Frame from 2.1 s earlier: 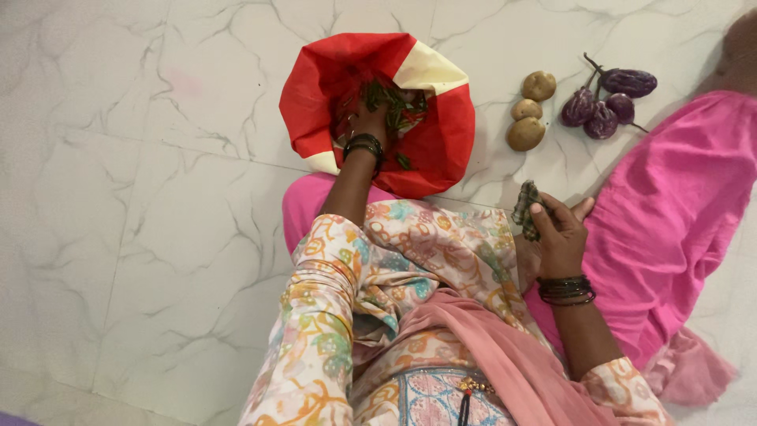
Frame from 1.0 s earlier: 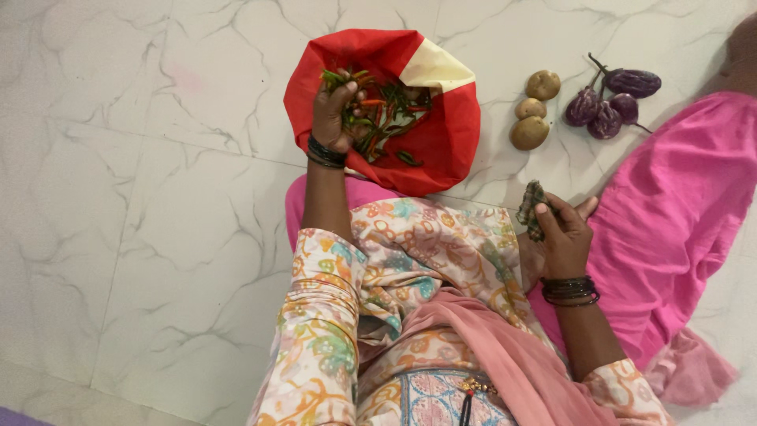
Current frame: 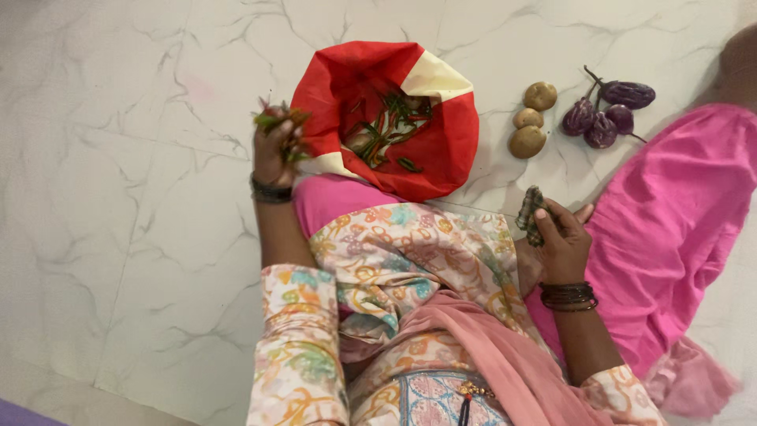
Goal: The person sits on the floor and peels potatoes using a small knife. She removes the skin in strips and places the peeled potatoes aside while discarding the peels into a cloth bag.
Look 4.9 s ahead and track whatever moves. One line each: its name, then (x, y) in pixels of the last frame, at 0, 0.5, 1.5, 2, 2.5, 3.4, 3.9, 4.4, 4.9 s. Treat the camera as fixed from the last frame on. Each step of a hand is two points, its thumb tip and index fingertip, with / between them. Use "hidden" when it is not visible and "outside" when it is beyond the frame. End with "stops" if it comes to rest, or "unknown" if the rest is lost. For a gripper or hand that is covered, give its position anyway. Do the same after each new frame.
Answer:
small dark checked cloth: (530, 214) (508, 213) (514, 213) (513, 213) (498, 223) (474, 233) (468, 226) (481, 224) (484, 222)
light brown potato: (358, 142) (358, 142) (355, 138) (353, 136) (482, 244) (474, 256) (471, 239) (482, 250) (486, 255)
left hand: (289, 127)/(281, 118) (209, 356)/(210, 355) (359, 137)/(350, 119) (360, 134)/(336, 122) (460, 202)/(469, 225) (453, 209)/(471, 222) (443, 203)/(454, 208) (460, 213)/(469, 210) (465, 219)/(465, 206)
right hand: (540, 214)/(541, 200) (518, 212)/(518, 198) (523, 214)/(523, 202) (521, 212)/(520, 200) (497, 232)/(499, 214) (483, 242)/(484, 224) (474, 245)/(479, 224) (483, 245)/(488, 218) (490, 237)/(490, 215)

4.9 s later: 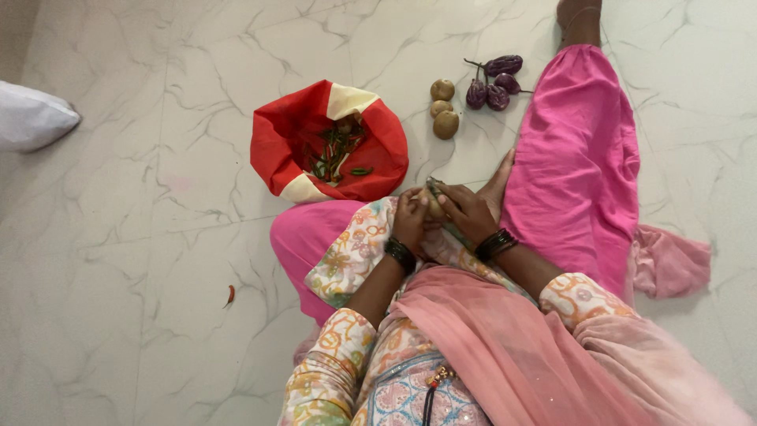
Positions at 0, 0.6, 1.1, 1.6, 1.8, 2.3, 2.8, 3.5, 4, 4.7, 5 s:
light brown potato: (432, 206) (420, 192) (423, 195) (417, 193) (431, 199) (428, 200) (422, 197) (436, 207) (439, 206) (413, 191) (436, 203)

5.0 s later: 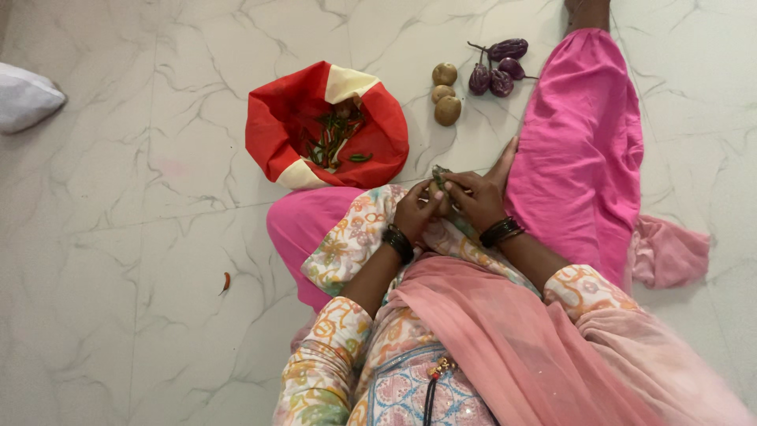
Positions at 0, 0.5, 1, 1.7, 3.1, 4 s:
small dark checked cloth: (440, 178) (437, 179) (437, 179) (476, 166) (502, 156) (492, 163)
light brown potato: (439, 195) (431, 192) (429, 190) (463, 179) (486, 159) (478, 168)
left hand: (437, 195)/(433, 182) (430, 192)/(425, 176) (429, 190)/(420, 175) (463, 198)/(458, 174) (465, 204)/(457, 196) (443, 233)/(441, 228)
right hand: (449, 187)/(444, 175) (445, 191)/(440, 174) (447, 189)/(441, 176) (469, 173)/(468, 157) (489, 161)/(496, 145) (479, 171)/(486, 154)

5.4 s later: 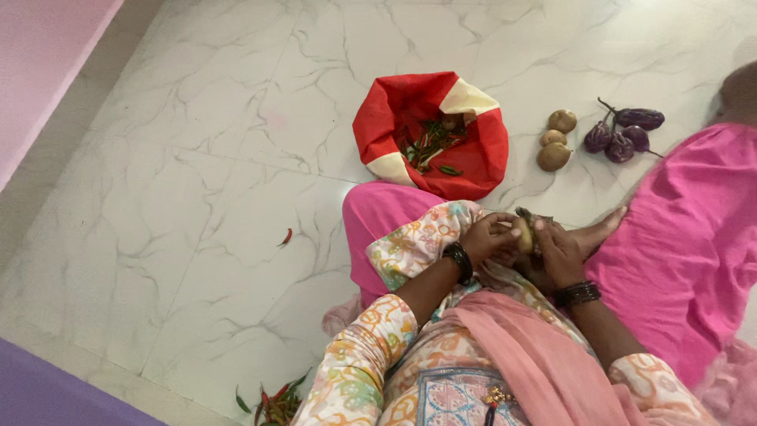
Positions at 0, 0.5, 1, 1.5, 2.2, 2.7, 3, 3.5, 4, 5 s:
small dark checked cloth: (531, 224) (527, 216) (524, 218) (520, 220) (528, 217) (509, 216) (519, 214) (520, 216) (517, 214) (511, 218)
light brown potato: (522, 234) (517, 232) (511, 222) (507, 221) (519, 248) (490, 220) (505, 232) (508, 236) (503, 231) (492, 214)
left hand: (516, 231)/(515, 220) (515, 235)/(518, 218) (510, 222)/(514, 211) (511, 226)/(511, 210) (515, 242)/(519, 237) (481, 212)/(489, 211) (503, 227)/(506, 220) (505, 232)/(510, 222) (499, 220)/(501, 214) (492, 215)/(490, 202)
right hand: (536, 222)/(527, 214) (533, 227)/(530, 214) (529, 233)/(530, 220) (526, 234)/(525, 219) (533, 227)/(536, 214) (514, 233)/(513, 219) (525, 225)/(520, 212) (527, 226)/(523, 215) (520, 231)/(518, 217) (519, 232)/(516, 217)

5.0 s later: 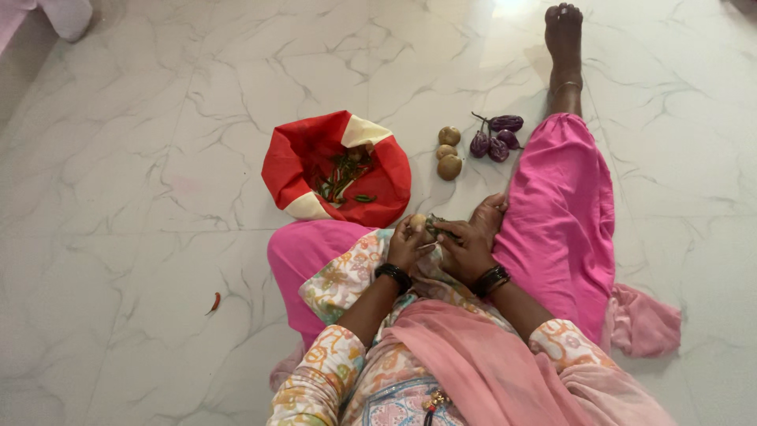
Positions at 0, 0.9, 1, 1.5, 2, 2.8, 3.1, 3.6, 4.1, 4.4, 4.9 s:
light brown potato: (420, 226) (432, 233) (438, 239) (424, 236) (413, 230) (436, 247) (416, 229) (419, 232) (429, 235) (426, 235) (421, 231)
left hand: (419, 227)/(416, 216) (429, 226)/(429, 221) (439, 237)/(435, 226) (424, 232)/(425, 226) (412, 224)/(409, 224) (432, 246)/(431, 229) (409, 228)/(410, 220) (416, 231)/(415, 223) (427, 238)/(423, 223) (422, 232)/(423, 224) (420, 232)/(418, 219)

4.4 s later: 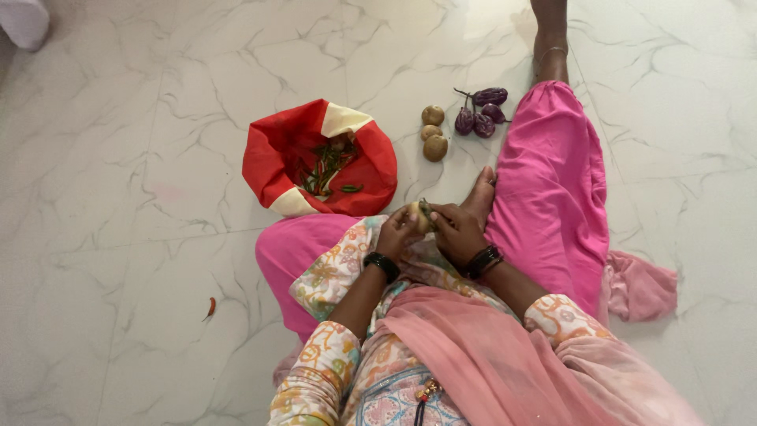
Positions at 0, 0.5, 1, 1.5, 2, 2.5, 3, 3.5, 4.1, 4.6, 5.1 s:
light brown potato: (419, 218) (413, 214) (412, 212) (411, 215) (407, 216) (411, 216) (408, 214) stops
left hand: (414, 215)/(416, 206) (412, 215)/(410, 201) (409, 215)/(406, 199) (414, 218)/(408, 203) (406, 213)/(407, 206) (406, 213)/(406, 207) (406, 214)/(401, 207) (404, 213)/(399, 204) (410, 216)/(403, 203) (410, 216)/(404, 204) (401, 212)/(398, 204)

